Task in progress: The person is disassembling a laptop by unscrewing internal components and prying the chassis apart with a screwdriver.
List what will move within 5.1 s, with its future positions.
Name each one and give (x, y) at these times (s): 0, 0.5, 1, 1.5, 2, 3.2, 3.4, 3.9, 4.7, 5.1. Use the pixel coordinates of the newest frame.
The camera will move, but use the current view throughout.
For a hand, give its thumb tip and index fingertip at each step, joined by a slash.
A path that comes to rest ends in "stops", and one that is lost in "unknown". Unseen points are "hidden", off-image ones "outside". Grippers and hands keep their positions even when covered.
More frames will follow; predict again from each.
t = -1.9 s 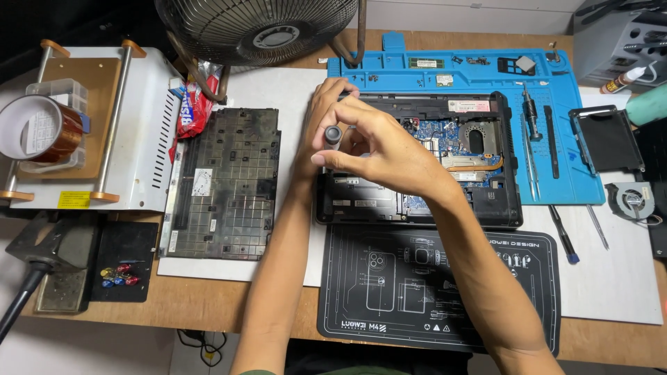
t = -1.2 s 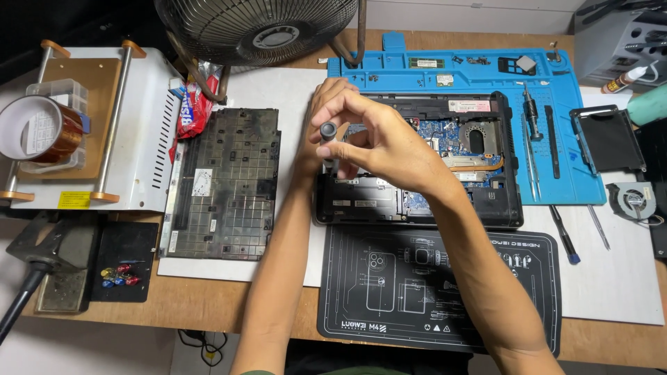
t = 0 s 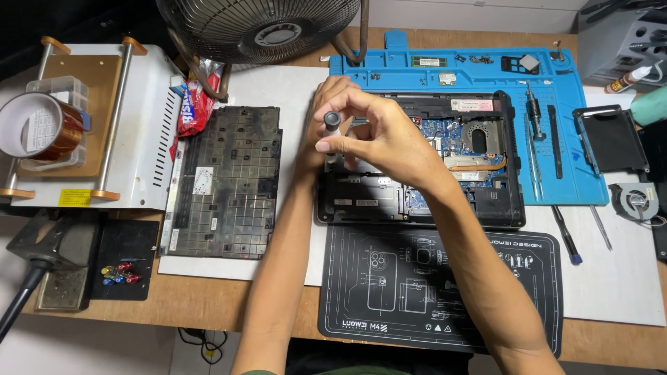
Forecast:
black and silver precision screwdriver: (331, 135) (327, 133) (326, 132) (326, 132) (327, 136) (322, 136) (325, 136) (325, 135) (336, 123) (408, 64)
right hand: (315, 146)/(318, 122) (317, 146)/(318, 126) (319, 152)/(318, 128) (318, 156)/(319, 129) (318, 157)/(316, 135) (319, 151)/(316, 133) (318, 155)/(318, 135) (318, 149)/(315, 130) (331, 133)/(328, 115) (406, 66)/(423, 51)

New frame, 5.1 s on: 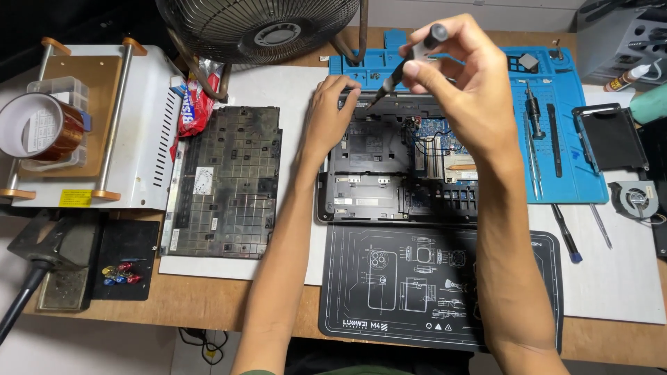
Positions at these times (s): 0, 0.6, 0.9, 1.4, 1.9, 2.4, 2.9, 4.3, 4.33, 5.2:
black and silver precision screwdriver: (407, 63) (401, 62) (401, 62) (431, 50) (471, 41) (487, 41) (485, 41) (477, 48) stops
left hand: (356, 90)/(360, 90) (368, 96)/(368, 85) (366, 93)/(368, 88) (363, 91)/(364, 95) (363, 92)/(363, 97) (358, 78)/(354, 78) (356, 82)/(364, 74) (356, 88)/(354, 74) stops
right hand: (406, 65)/(422, 50) (403, 61)/(416, 48) (403, 62)/(414, 49) (433, 48)/(450, 30) (481, 29)/(497, 13) (497, 27)/(511, 10) (490, 30)/(507, 8) (489, 30)/(506, 10) stops

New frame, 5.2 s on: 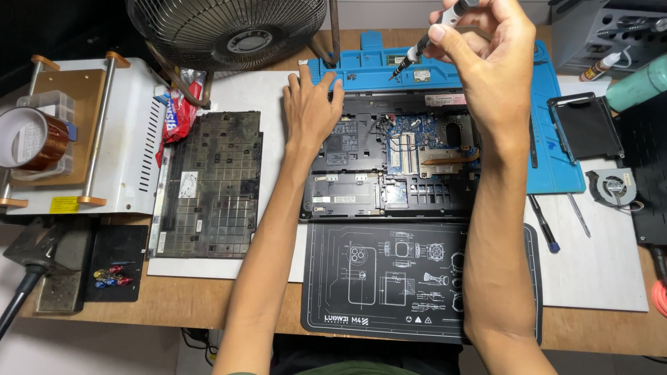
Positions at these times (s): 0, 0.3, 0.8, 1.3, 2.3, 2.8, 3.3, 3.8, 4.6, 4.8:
black and silver precision screwdriver: (426, 42) (426, 42) (426, 41) (425, 43) (426, 42) (427, 41) (427, 43) (329, 127) (287, 182) (289, 190)
left hand: (338, 83)/(335, 78) (338, 81)/(334, 82) (338, 81)/(331, 79) (338, 80)/(333, 79) (336, 79)/(328, 82) (330, 85)/(326, 75) (334, 84)/(336, 71) (318, 88)/(328, 79) (322, 93)/(328, 85) (322, 93)/(329, 85)
right hand: (433, 25)/(446, 6) (431, 25)/(446, 7) (431, 24)/(446, 5) (431, 26)/(444, 6) (432, 25)/(445, 6) (435, 25)/(448, 8) (434, 28)/(446, 8) (321, 147)/(326, 123) (286, 203)/(292, 187) (286, 212)/(296, 191)

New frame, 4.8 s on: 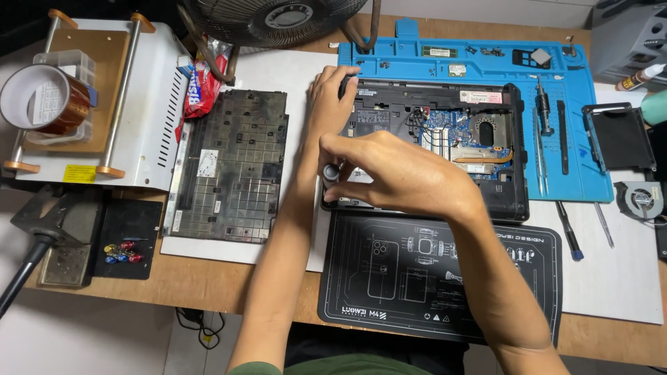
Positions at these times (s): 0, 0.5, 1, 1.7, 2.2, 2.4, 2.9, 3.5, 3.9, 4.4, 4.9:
black and silver precision screwdriver: (330, 178) (338, 201) hidden hidden hidden hidden hidden hidden hidden hidden hidden
right hand: (325, 201)/(337, 179) (336, 222)/(340, 207) (315, 189)/(336, 175) (310, 190)/(330, 181) (325, 191)/(333, 179) (318, 201)/(326, 171) (329, 187)/(335, 181) (322, 182)/(342, 183) (328, 189)/(334, 178) (329, 196)/(330, 175) (324, 193)/(330, 176)

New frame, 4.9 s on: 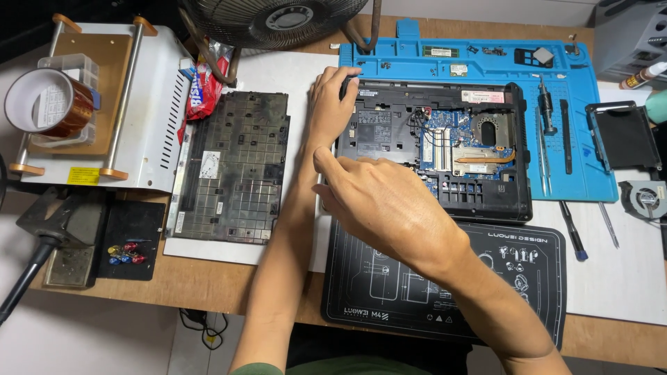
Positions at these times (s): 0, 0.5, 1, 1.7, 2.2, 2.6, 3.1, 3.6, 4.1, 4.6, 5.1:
black and silver precision screwdriver: hidden hidden hidden hidden hidden hidden hidden hidden hidden (341, 185) (418, 58)
right hand: (325, 193)/(331, 176) (340, 199)/(337, 183) (332, 189)/(337, 177) (330, 191)/(340, 179) (338, 195)/(340, 183) (327, 196)/(341, 184) (336, 195)/(336, 182) (327, 195)/(337, 181) (338, 200)/(339, 184) (355, 181)/(362, 172) (417, 58)/(435, 45)

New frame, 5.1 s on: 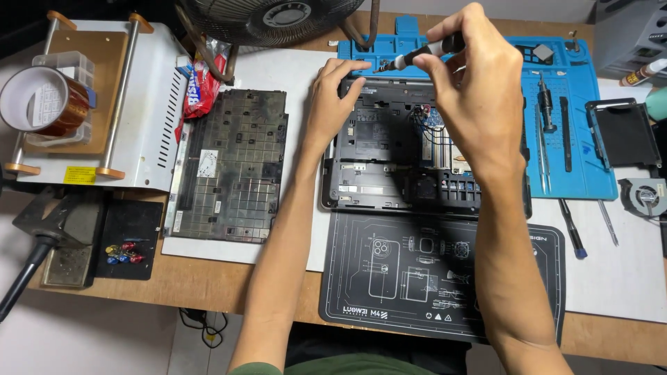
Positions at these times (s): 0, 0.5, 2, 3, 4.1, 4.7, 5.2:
black and silver precision screwdriver: (419, 55) (404, 61) (459, 40) (422, 54) (350, 37) (336, 29) (341, 25)
left hand: (361, 79)/(369, 65) (368, 79)/(373, 75) (354, 68)/(362, 70) (341, 62)/(339, 82) (334, 53)/(347, 65) (322, 51)/(340, 61) (322, 49)/(341, 62)
right hand: (417, 56)/(436, 43) (403, 62)/(419, 50) (463, 37)/(481, 24) (420, 52)/(438, 35) (341, 31)/(358, 15) (327, 29)/(344, 12) (327, 28)/(346, 10)

